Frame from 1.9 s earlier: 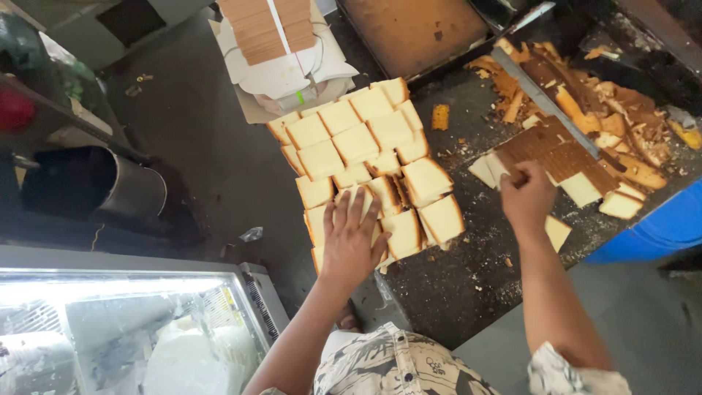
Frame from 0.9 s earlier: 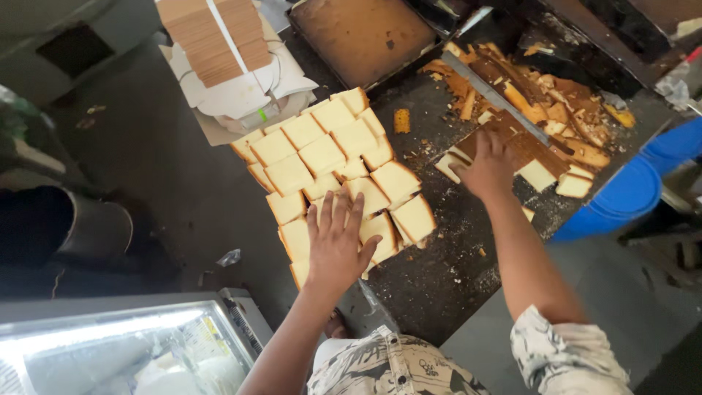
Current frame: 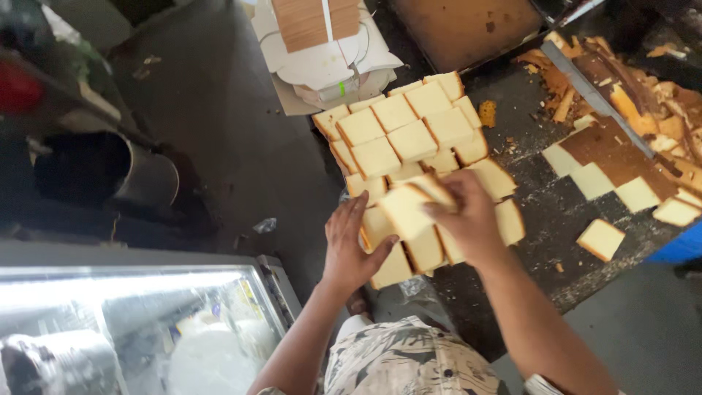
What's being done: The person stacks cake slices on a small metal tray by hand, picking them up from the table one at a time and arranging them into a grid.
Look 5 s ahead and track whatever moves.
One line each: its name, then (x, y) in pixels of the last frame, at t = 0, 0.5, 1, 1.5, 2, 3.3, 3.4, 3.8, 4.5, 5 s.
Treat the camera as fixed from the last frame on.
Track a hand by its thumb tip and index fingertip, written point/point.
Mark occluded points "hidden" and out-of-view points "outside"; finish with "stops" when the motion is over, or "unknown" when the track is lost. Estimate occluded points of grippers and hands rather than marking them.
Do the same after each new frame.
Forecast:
paired yellow cake slices: (414, 206) (334, 227) (403, 212) (386, 228) (374, 224) (427, 213) (424, 209) (415, 200) stops
yellow cake slice: hidden hidden hidden hidden hidden hidden hidden hidden (546, 170) (413, 196)
left hand: (390, 237)/(363, 200) (394, 244)/(372, 223) (386, 241)/(371, 213) (388, 242)/(354, 201) (390, 241)/(370, 208) (396, 238)/(394, 212) (396, 238)/(394, 212) (401, 244)/(389, 211) (418, 244)/(408, 208) (410, 237)/(382, 199)
right hand: (431, 205)/(448, 177) (398, 217)/(410, 199) (431, 198)/(440, 172) (399, 210)/(407, 191) (397, 202)/(405, 186) (419, 227)/(419, 200) (412, 232)/(411, 201) (446, 199)/(450, 173) (546, 175)/(564, 168) (413, 197)/(434, 177)

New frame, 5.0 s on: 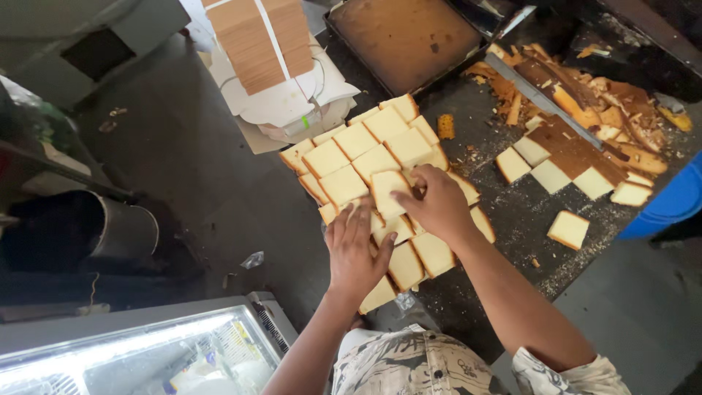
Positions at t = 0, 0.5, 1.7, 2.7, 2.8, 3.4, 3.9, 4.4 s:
yellow cake slice: (389, 193) (413, 174) (417, 138) stops
yellow cake slice: (512, 165) (512, 165) (497, 165) (446, 156) stops
small bunch of cake slices: hidden hidden hidden hidden hidden (505, 181) (372, 245) (381, 237)
left hand: (393, 236)/(364, 201) (396, 232)/(385, 204) (397, 225)/(378, 189) (400, 220)/(379, 184) (392, 219)/(369, 180) (292, 225)/(273, 206) (344, 232)/(324, 199) (337, 227)/(335, 203)
right hand: (394, 198)/(412, 178) (422, 183)/(423, 174) (492, 180)/(503, 164) (469, 175)/(497, 147) (502, 176)/(546, 146) (494, 192)/(527, 166) (364, 246)/(375, 223) (363, 256)/(378, 209)

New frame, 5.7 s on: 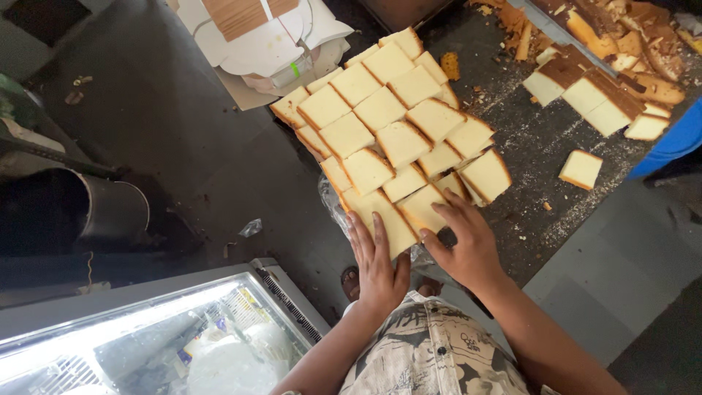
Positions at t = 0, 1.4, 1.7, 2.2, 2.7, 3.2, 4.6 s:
small bunch of cake slices: (424, 211) (394, 201) stops
yellow cake slice: (609, 117) (590, 124) (556, 151) (460, 158) (459, 159) (475, 152) (471, 155)
left hand: (406, 253)/(374, 215) (396, 229)/(373, 192) (393, 221)/(377, 185) (394, 230)/(377, 193) (398, 235)/(380, 195) (399, 233)/(381, 194) (398, 232)/(374, 192)
right hand: (423, 232)/(435, 204) (581, 130)/(630, 95) (555, 157)/(575, 146) (445, 188)/(480, 138) (456, 180)/(468, 142) (469, 171)/(489, 137) (411, 237)/(398, 204)

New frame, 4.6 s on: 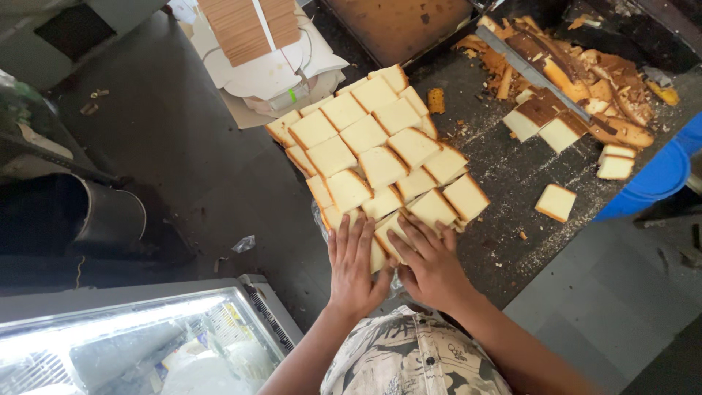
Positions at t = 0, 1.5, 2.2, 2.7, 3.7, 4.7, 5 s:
small bunch of cake slices: (562, 132) (380, 220) (383, 199) (368, 191) (392, 201) (380, 198) (380, 198)
small bunch of cake slices: (523, 123) (523, 123) (523, 123) (523, 123) (523, 123) (514, 137) (470, 163)
left hand: (392, 260)/(371, 220) (337, 228)/(321, 198) (377, 246)/(332, 203) (365, 236)/(332, 195) (363, 206)/(341, 169) (390, 213)/(367, 164) (389, 212)/(365, 164)
right hand: (404, 265)/(393, 233) (394, 215)/(404, 187) (381, 221)/(393, 194) (364, 217)/(376, 187) (408, 221)/(403, 203) (509, 153)/(527, 135) (474, 170)/(483, 158)

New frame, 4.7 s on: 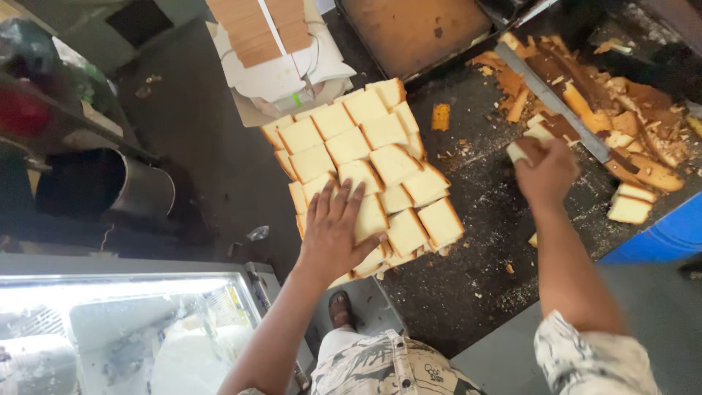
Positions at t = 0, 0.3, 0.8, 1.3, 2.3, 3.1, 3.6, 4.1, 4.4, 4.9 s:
small bunch of cake slices: (525, 149) (463, 187) (397, 197) (392, 219) (390, 198) (357, 263) stops
small bunch of cake slices: hidden (519, 126) (519, 126) (519, 126) (519, 126) (501, 91) (327, 231) (249, 187) (299, 155) (298, 171)
left hand: (383, 236)/(359, 187) (382, 235)/(356, 187) (387, 248)/(358, 195) (385, 253)/(353, 194) (376, 237)/(371, 201) (421, 272)/(418, 219) (341, 223)/(328, 189) (231, 171)/(270, 148) (310, 212)/(278, 165) (317, 232)/(285, 180)
right hand: (521, 166)/(540, 147) (473, 190)/(484, 177) (413, 210)/(424, 169) (430, 205)/(428, 184) (404, 211)/(409, 181) (504, 102)/(521, 75) (365, 221)/(364, 170) (282, 207)/(267, 141) (312, 180)/(312, 132) (324, 189)/(315, 146)

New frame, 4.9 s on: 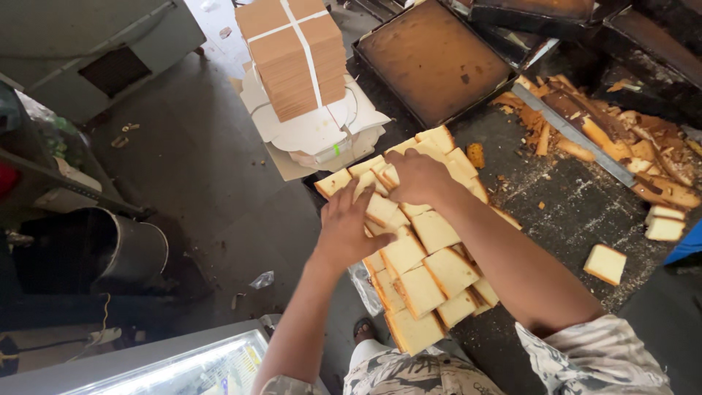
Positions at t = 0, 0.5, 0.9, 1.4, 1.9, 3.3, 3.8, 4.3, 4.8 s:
small bunch of cake slices: (389, 173) (409, 179) (443, 168) (417, 175) (418, 174) (440, 149) stops
left hand: (391, 236)/(369, 182) (383, 200)/(351, 172) (387, 229)/(376, 166) (391, 226)/(371, 168) (393, 219)/(375, 165) (375, 221)/(366, 202) (412, 249)/(403, 211) (402, 219)/(398, 196) (402, 220)/(396, 193)
right hand: (397, 197)/(392, 156) (404, 198)/(415, 159) (447, 199)/(427, 175) (419, 196)/(408, 168) (438, 175)/(415, 151) (428, 246)/(409, 186) (437, 229)/(420, 202) (605, 208)/(651, 193) (642, 231)/(667, 220)

